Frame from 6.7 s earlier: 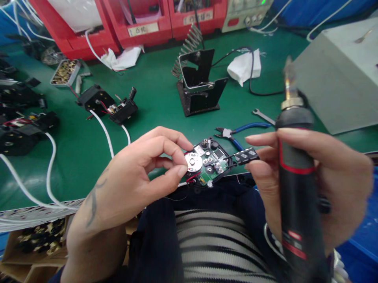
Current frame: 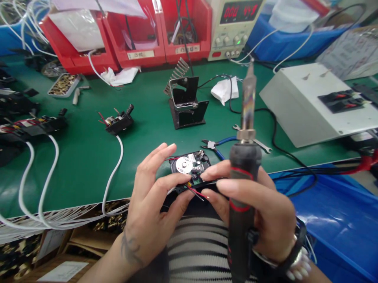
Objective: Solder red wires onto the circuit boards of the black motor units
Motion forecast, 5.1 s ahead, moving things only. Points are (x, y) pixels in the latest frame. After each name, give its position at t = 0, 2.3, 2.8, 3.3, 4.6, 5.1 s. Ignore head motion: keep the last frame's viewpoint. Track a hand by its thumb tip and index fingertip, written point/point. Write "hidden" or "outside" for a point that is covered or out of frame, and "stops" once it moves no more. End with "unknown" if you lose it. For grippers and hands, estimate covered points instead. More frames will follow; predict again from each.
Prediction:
black and red soldering iron: (243, 181) (215, 189) (235, 195) (256, 201) hidden (230, 184)
left hand: (185, 186)/(186, 180) (172, 172)/(175, 182) (170, 173)/(175, 183) (170, 173)/(177, 183) (169, 175)/(175, 184) (173, 177)/(179, 180)
right hand: (208, 190)/(210, 180) (198, 197)/(189, 187) unknown

